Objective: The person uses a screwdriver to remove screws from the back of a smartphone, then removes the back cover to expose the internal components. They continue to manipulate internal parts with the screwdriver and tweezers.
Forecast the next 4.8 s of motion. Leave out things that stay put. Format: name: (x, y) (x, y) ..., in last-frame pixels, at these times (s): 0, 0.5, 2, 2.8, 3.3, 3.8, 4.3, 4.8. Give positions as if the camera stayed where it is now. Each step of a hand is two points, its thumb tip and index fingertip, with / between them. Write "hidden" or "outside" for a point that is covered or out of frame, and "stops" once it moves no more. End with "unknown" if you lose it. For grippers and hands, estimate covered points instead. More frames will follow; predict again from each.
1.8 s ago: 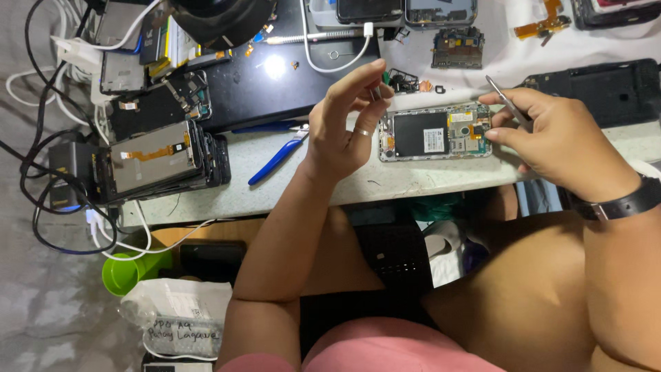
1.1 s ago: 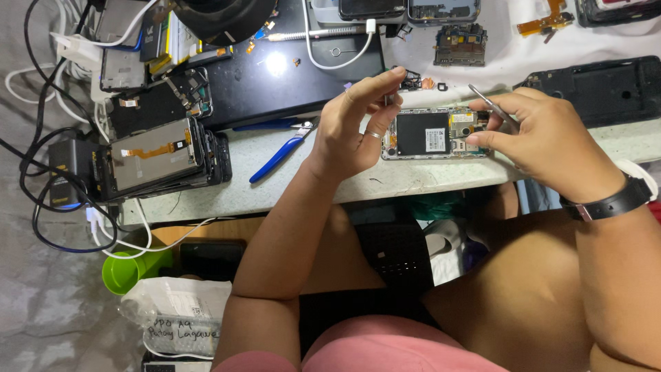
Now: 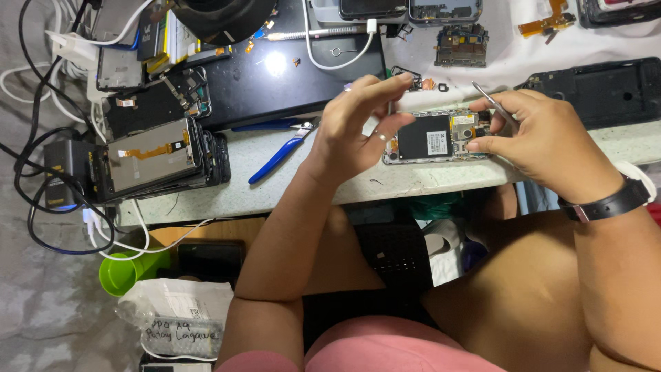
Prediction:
opened smartphone with exposed internals: (439, 135) (430, 133) (417, 132) (417, 132) (417, 132) (417, 132) (424, 133) (429, 132)
precision screwdriver with red cap: (391, 109) (380, 100) (377, 96) (377, 95) (377, 95) (375, 90) (378, 83) (378, 88)
metal tweezers: (498, 107) (484, 112) (528, 79) (549, 73) (495, 65) (505, 98) (491, 117) (501, 115)
left hand: (412, 116)/(408, 72) (404, 110)/(387, 64) (400, 107)/(374, 64) (400, 105)/(374, 63) (399, 103)/(372, 60) (393, 98)/(370, 55) (392, 88)/(379, 36) (391, 92)/(398, 52)
right hand: (472, 147)/(473, 110) (461, 144)/(466, 119) (484, 95)/(482, 84) (510, 72)/(508, 64) (464, 71)/(462, 55) (468, 123)/(471, 101) (458, 165)/(477, 106) (466, 157)/(475, 106)

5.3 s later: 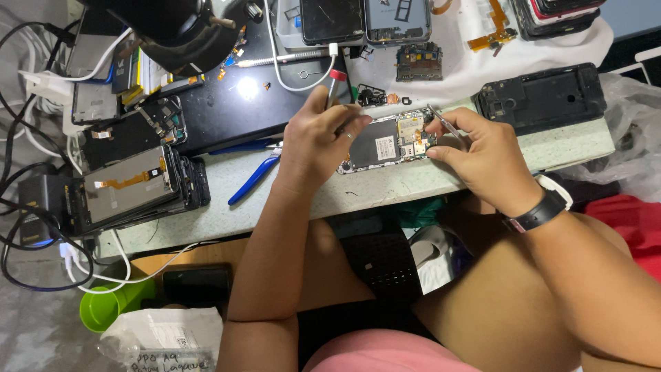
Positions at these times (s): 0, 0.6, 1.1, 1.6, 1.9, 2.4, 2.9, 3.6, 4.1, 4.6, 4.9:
precision screwdriver with red cap: (330, 100) (335, 102) (336, 102) (339, 105) (341, 103) (348, 105) (356, 107) (358, 108) (407, 135) stops
metal tweezers: (452, 130) (452, 130) (451, 129) (440, 125) (456, 125) (450, 151) (428, 171) (438, 156) (436, 140) (442, 136) (435, 135)
left hand: (368, 122)/(359, 114) (370, 125)/(354, 124) (369, 124)/(354, 123) (371, 129)/(352, 129) (370, 126)/(351, 125) (373, 132)/(354, 131) (373, 136)/(356, 133) (372, 133)/(364, 130) (416, 163)/(411, 149) (420, 165)/(412, 156) (420, 164)/(408, 157)

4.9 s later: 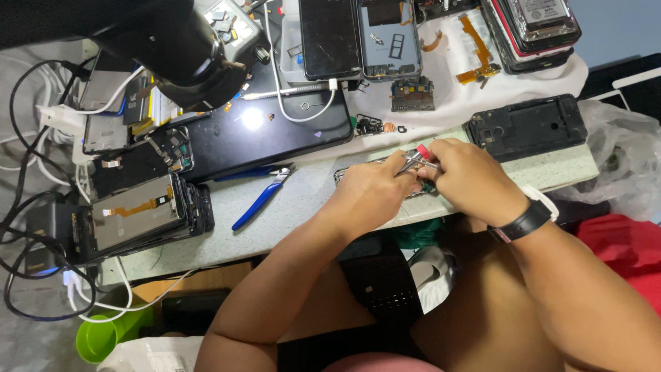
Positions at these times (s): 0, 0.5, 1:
right hand: (422, 169)/(434, 163) (427, 171)/(433, 164) (434, 177)/(428, 164)

